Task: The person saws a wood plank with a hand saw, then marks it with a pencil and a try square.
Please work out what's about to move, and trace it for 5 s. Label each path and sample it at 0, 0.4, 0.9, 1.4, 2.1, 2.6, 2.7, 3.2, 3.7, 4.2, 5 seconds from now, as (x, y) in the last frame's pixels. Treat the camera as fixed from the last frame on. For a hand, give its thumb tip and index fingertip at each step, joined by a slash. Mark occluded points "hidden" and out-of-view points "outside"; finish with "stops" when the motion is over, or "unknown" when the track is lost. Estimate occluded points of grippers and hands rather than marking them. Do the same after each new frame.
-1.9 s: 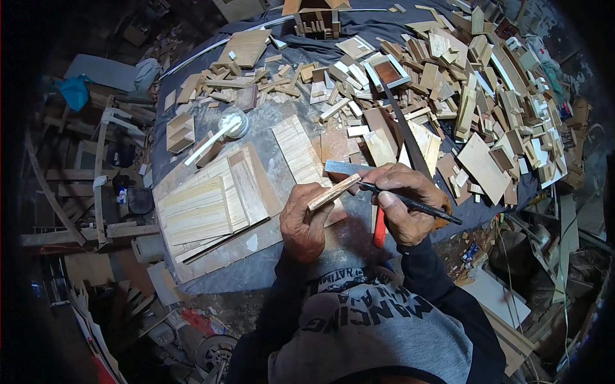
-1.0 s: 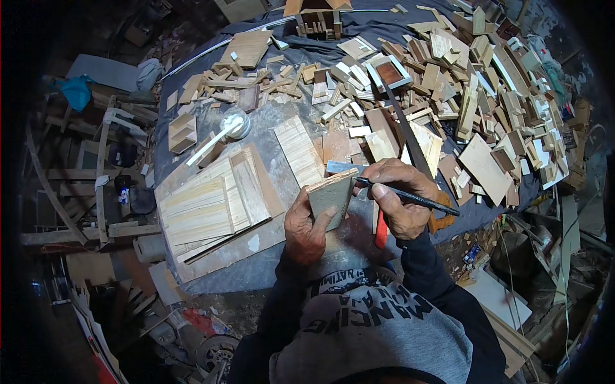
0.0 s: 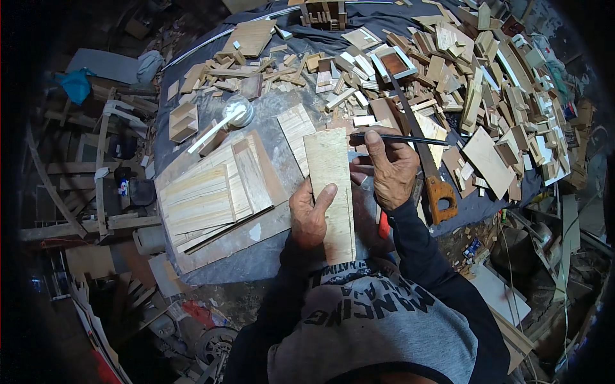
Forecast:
light wood plank: (332, 192) (332, 195) (330, 199) (315, 201) (319, 193) (317, 193) (319, 192) (332, 212) (342, 211) (355, 205) (342, 202)
black pencil: (400, 139) (397, 135) (391, 132) (400, 143) (421, 173) (425, 176) (424, 175) (367, 155) (362, 203) (383, 157) (377, 147)
metal try square: (361, 161) (361, 161) (361, 161) (361, 161) (375, 161) (383, 147) (379, 142) (353, 149) (338, 191) (354, 186) (339, 173)
left hand: (331, 186)/(336, 173) (330, 188)/(336, 176) (328, 190)/(332, 174) (313, 186)/(315, 173) (313, 178)/(314, 166) (309, 176)/(310, 165) (312, 176)/(313, 165) (326, 185)/(337, 175) (338, 179)/(344, 167) (357, 180)/(352, 162) (343, 175)/(344, 168)
right hand: (369, 132)/(365, 129) (363, 131)/(363, 131) (353, 130)/(357, 131) (375, 135)/(373, 132) (401, 166)/(396, 156) (405, 157)/(404, 157) (401, 155)/(400, 156) (353, 158)/(349, 140) (355, 200)/(344, 192) (357, 140)/(356, 134) (360, 133)/(351, 128)

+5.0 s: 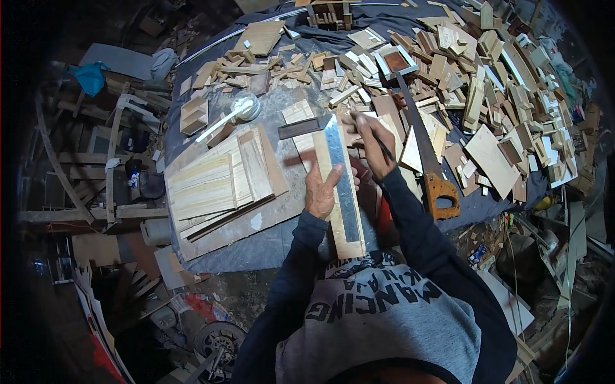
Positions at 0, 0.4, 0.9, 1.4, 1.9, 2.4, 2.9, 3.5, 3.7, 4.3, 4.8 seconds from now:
light wood plank: (339, 192) (322, 181) (317, 181) (320, 180) (325, 188) (326, 191) (320, 191) (319, 191) (322, 193) (328, 197) (329, 198)
black pencil: (375, 139) (366, 208) (365, 208) (368, 203) (362, 165) (351, 158) (367, 196) (361, 185) (353, 139) (360, 157) (358, 158)
metal try square: (337, 163) (315, 153) (309, 150) (313, 146) (320, 162) (323, 165) (312, 162) (314, 162) (322, 166) (326, 171) (327, 170)
left hand: (341, 165)/(343, 159) (320, 159)/(318, 149) (305, 147)/(305, 134) (312, 145)/(308, 135) (314, 155)/(310, 145) (317, 159)/(313, 148) (308, 156)/(305, 147) (310, 156)/(308, 148) (318, 160)/(315, 153) (323, 165)/(319, 157) (323, 164)/(319, 153)
right hand: (358, 124)/(351, 121) (338, 193)/(338, 190) (335, 194)/(335, 186) (337, 190)/(337, 184) (345, 145)/(344, 139) (328, 142)/(330, 138) (346, 178)/(345, 178) (338, 177)/(339, 174) (335, 156)/(340, 154) (341, 150)/(339, 142) (339, 150)/(337, 143)

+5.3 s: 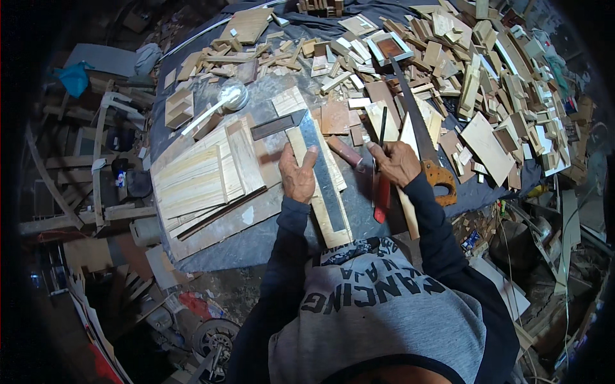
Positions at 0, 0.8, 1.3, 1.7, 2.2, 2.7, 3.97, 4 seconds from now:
light wood plank: (320, 184) (325, 185) (325, 183) (318, 173) (320, 156) (324, 155) (330, 154) (330, 154)
metal try square: (315, 156) (324, 160) (333, 149) (363, 131) stops
hand saw with wooden handle: (422, 135) (422, 135) (422, 135) (422, 135) (422, 135) (425, 140) (377, 154) (370, 155)
left hand: (313, 147)/(310, 141) (320, 150)/(314, 146) (319, 141)/(318, 144) (303, 137)/(295, 131) (301, 118)/(289, 108) (301, 123)/(294, 110) (302, 118)/(291, 106) (302, 117)/(292, 105)
right hand: (370, 147)/(386, 160) (334, 188)/(349, 189) (343, 172)/(347, 175) (364, 149)/(366, 155) (405, 166)/(404, 163) (435, 202)/(448, 192) (404, 213)/(409, 221) (397, 214)/(403, 223)

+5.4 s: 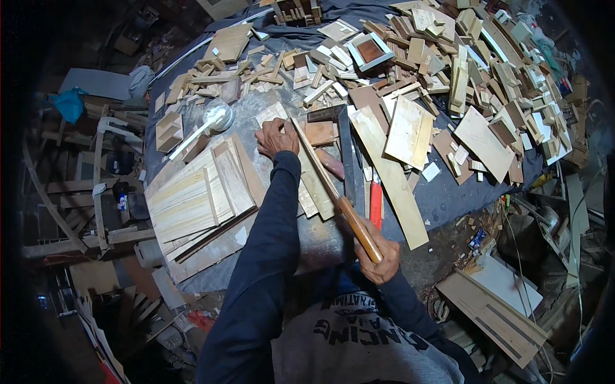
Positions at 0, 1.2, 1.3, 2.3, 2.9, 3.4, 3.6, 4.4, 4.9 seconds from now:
hand saw with wooden handle: (333, 190) (329, 166) (330, 167) (336, 186) (333, 165) (330, 177) (332, 173) (335, 183) (331, 177)
right hand: (359, 238)/(362, 217) (361, 216)/(364, 192) (360, 223)/(363, 199) (370, 235)/(369, 212) (365, 220)/(365, 194) (368, 233)/(366, 205) (365, 228)/(363, 200) (365, 236)/(366, 206) (360, 229)/(362, 201)

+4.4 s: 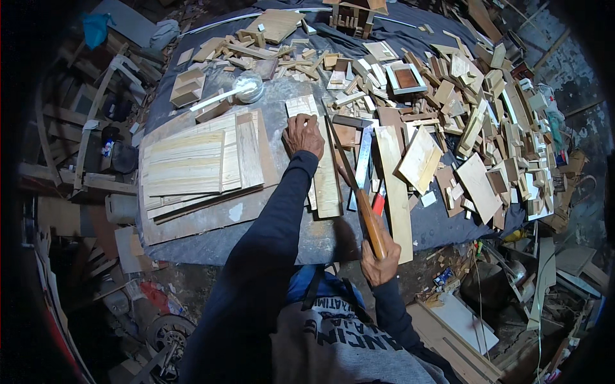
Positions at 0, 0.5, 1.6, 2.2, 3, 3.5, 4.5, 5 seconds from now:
hand saw with wooden handle: (354, 182) (352, 176) (353, 189) (352, 195) (352, 196) (353, 180) (348, 175) (352, 198)
right hand: (366, 239)/(375, 211) (364, 231)/(373, 205) (365, 245)/(373, 217) (367, 250)/(375, 225) (364, 248)/(372, 224) (365, 232)/(373, 208) (363, 234)/(370, 211) (364, 249)/(372, 223)

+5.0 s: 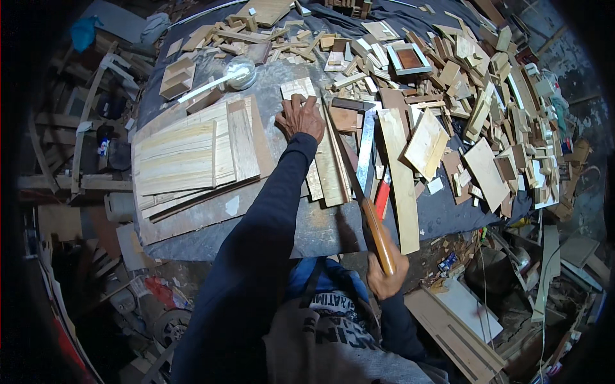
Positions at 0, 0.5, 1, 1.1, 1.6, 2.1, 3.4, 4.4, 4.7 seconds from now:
hand saw with wooden handle: (357, 187) (357, 173) (354, 137) (350, 152) (357, 184) (358, 176) (356, 153) (358, 181) (356, 147)
right hand: (371, 242)/(380, 214) (370, 226)/(378, 201) (363, 201)/(370, 177) (364, 212)/(371, 187) (371, 237)/(379, 209) (372, 229)/(380, 203) (375, 213)/(381, 184) (377, 238)/(384, 211) (371, 210)/(377, 185)

